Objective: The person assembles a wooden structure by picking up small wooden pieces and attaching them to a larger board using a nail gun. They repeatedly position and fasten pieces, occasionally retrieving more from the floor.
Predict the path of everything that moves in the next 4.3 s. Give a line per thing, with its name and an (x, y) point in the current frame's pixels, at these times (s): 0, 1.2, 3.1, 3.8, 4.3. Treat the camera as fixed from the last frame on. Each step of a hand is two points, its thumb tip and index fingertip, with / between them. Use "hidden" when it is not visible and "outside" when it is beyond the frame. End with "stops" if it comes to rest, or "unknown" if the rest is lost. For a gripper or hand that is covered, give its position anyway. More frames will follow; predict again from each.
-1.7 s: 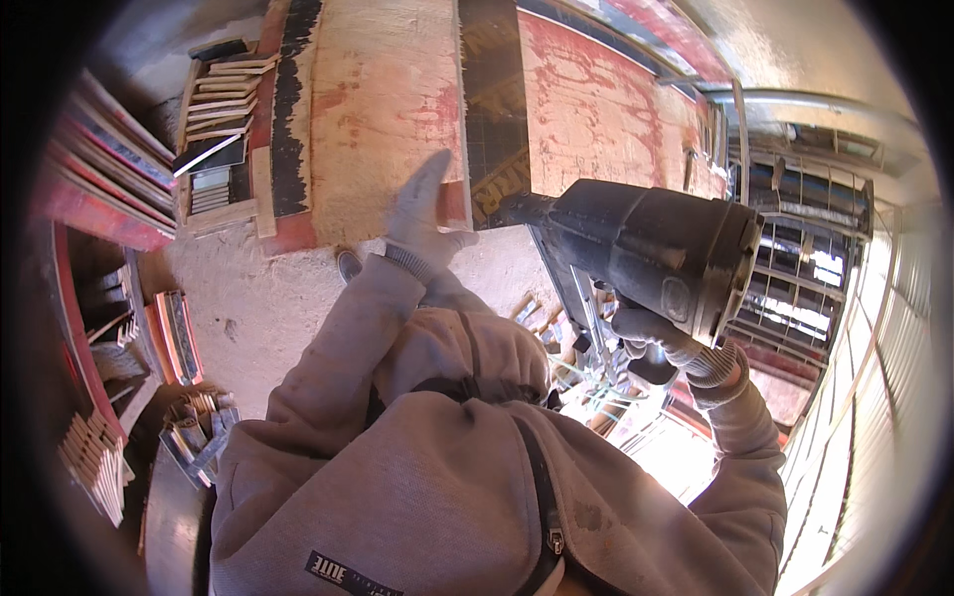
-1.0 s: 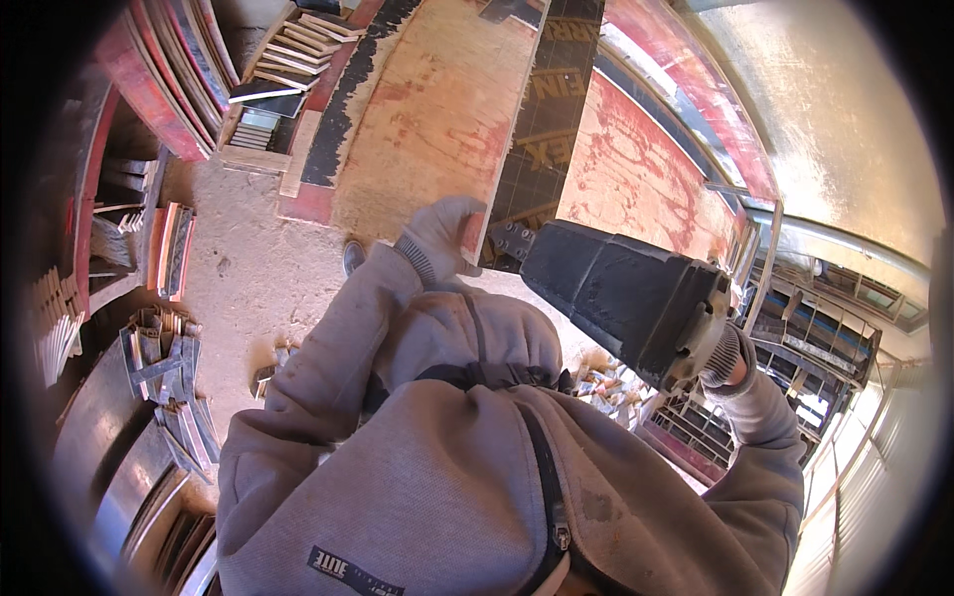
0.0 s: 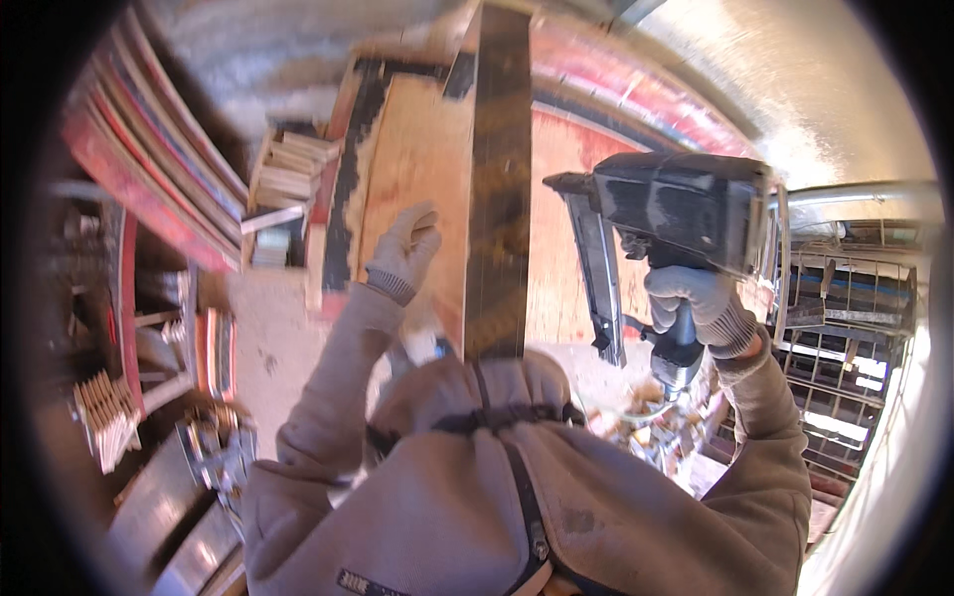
black pneumatic nail gun: (663, 226) outside (581, 481) (729, 339) (747, 297)
wooden frame of long red board and black strips: (504, 164) (501, 142) (664, 107) (741, 154) (741, 154)
left hand: (437, 239)/(433, 207) (486, 60)/(476, 69) (480, 89)/(463, 73) (646, 312)/(640, 310) (685, 219)/(675, 216)
right hand: (652, 280)/(656, 292) (586, 17)/(591, 21) (541, 490)/(535, 494) (707, 361)/(707, 360) (722, 305)/(727, 305)

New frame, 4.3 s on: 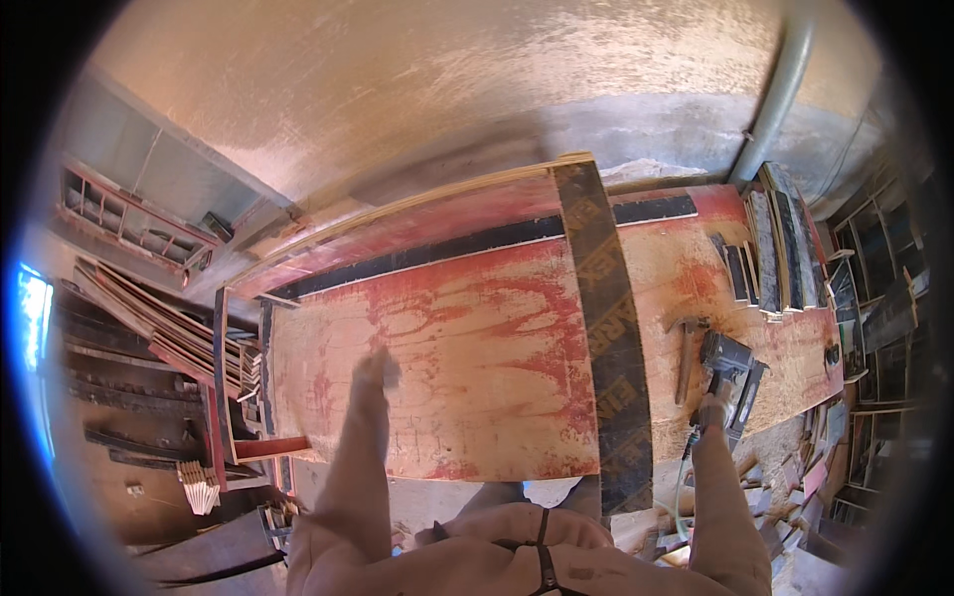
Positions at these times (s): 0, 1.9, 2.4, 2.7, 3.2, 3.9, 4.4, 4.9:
wooden frame of long red board and black strips: (405, 223) (492, 473) (425, 468) (435, 459) (410, 470) (457, 446) (494, 462) (494, 462)
left hand: (385, 352)/(389, 351) (453, 467)/(438, 441) (466, 469)/(462, 461) (471, 468)/(464, 448) (327, 448)/(321, 441) (324, 439)/(316, 425) (413, 540)/(411, 535) (503, 582)/(504, 580)
right hand: (702, 389)/(722, 381) (654, 442)/(638, 439) (685, 424)/(674, 445) (695, 433)/(680, 425) (407, 475)/(418, 459) (436, 585)/(438, 585) outside outside

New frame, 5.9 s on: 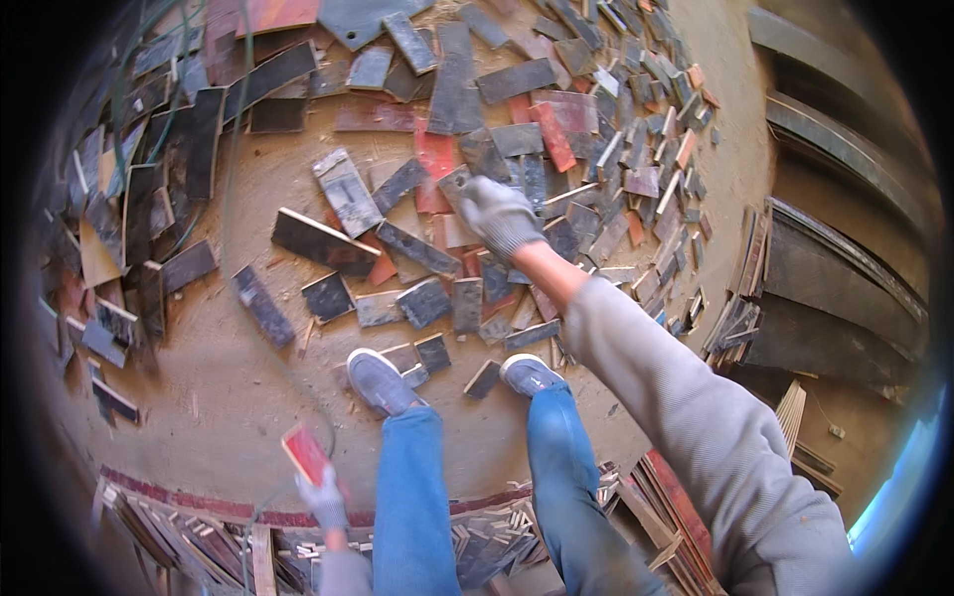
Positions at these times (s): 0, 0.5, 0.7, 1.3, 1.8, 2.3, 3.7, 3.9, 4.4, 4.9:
small bright red wood piece: (304, 454) (347, 517) (333, 517) outside outside outside stops
small dark red plywood piece: (566, 113) (566, 113) (552, 102) outside outside outside outside outside outside outside
left hand: (327, 468)/(312, 461) (363, 501)/(357, 493) (367, 510)/(363, 501) outside outside outside outside outside outside outside
right hand: (465, 198)/(472, 190) (588, 143)/(590, 125) (568, 111)/(573, 78) outside outside unknown

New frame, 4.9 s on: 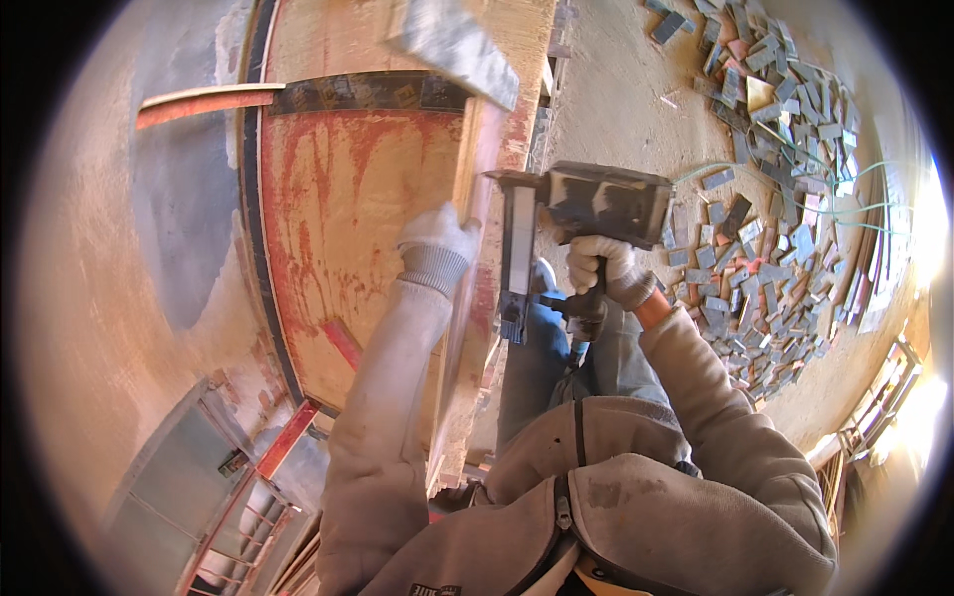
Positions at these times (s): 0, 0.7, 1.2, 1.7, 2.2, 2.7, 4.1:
black pneumatic nail gun: (589, 209) (548, 443) (513, 515) (476, 517) (470, 513) (473, 515) (512, 583)
wooden frame of long red board and black strips: (458, 305) (448, 345) (448, 345) (448, 345) (448, 345) (437, 356) (464, 314)
small bright red wood piece: (343, 343) (364, 343) (424, 438) (427, 441) (426, 450) (426, 453) hidden
left hand: (476, 220)/(447, 224) (385, 349)/(366, 337) (428, 444)/(424, 432) (423, 442)/(422, 423) (423, 451)/(422, 431) (436, 451)/(416, 447) (435, 468)/(418, 456)
right hand: (579, 241)/(597, 261) (583, 425)/(588, 442) (533, 479)/(536, 489) (489, 486)/(498, 494) (479, 477)/(486, 486) (483, 475)/(490, 485) (537, 520)/(539, 507)

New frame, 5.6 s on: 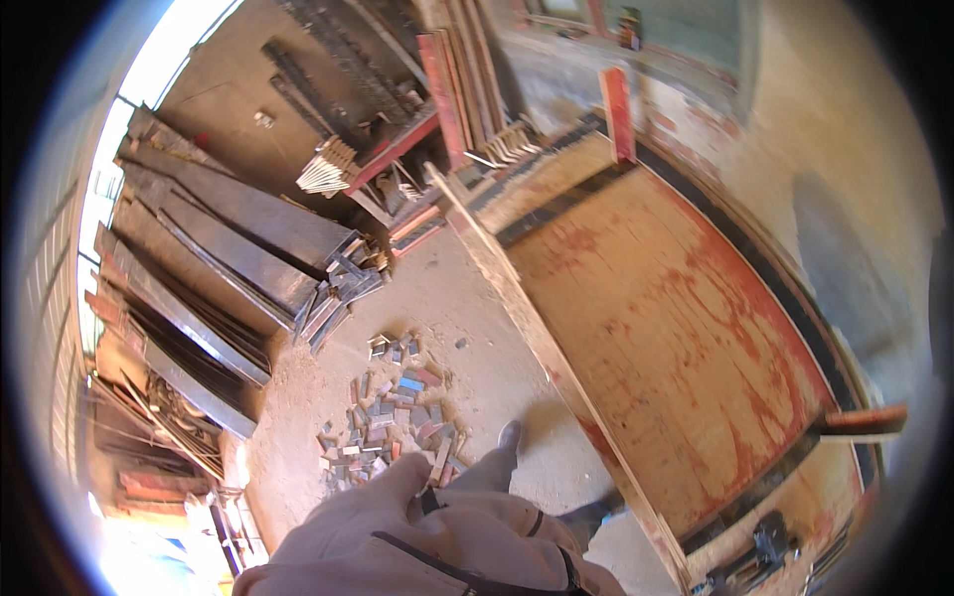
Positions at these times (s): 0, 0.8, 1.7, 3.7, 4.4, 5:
long dark mottled plywood strip: (306, 86) (306, 86) (294, 81) (414, 98) (387, 91) (415, 90)
left hand: (443, 473)/(440, 471) (378, 271)/(379, 270) (322, 99)/(309, 107) (401, 107)/(406, 102) (369, 90)/(373, 78) (414, 110)/(430, 93)
right hand: (628, 466)/(631, 462) (456, 268)/(462, 267) (424, 140)/(431, 139) (475, 174)/(484, 169) (416, 132)/(436, 129) (454, 132)/(461, 139)

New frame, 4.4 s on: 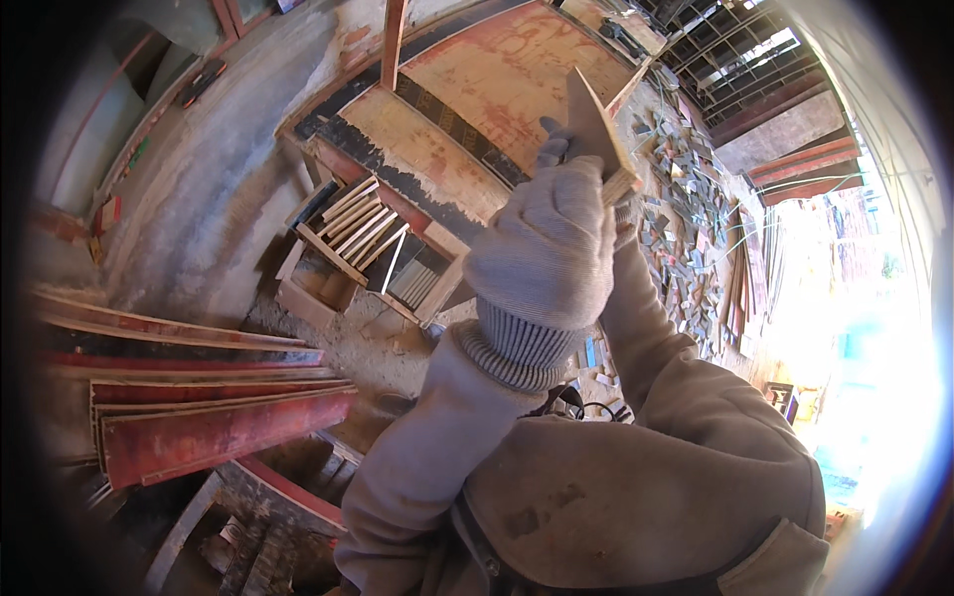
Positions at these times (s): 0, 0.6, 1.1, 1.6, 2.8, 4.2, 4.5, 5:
long dark mottled plywood strip: (596, 131) (486, 155) (497, 172) (506, 184) (501, 173) (514, 172) (485, 182) (526, 133)
left hand: (600, 205)/(590, 166) (411, 297)/(359, 257) (413, 311)/(392, 289) (391, 306)/(384, 302) (409, 318)/(404, 292) (410, 314)/(406, 302) (416, 339)/(423, 320) (313, 465)/(317, 470)
right hand: (593, 130)/(553, 126) (454, 195)/(445, 203) (439, 243)/(434, 241) (438, 248)/(433, 250) (426, 235)/(427, 251) (427, 238)/(426, 254) (429, 236)/(428, 247) (481, 177)/(485, 176)

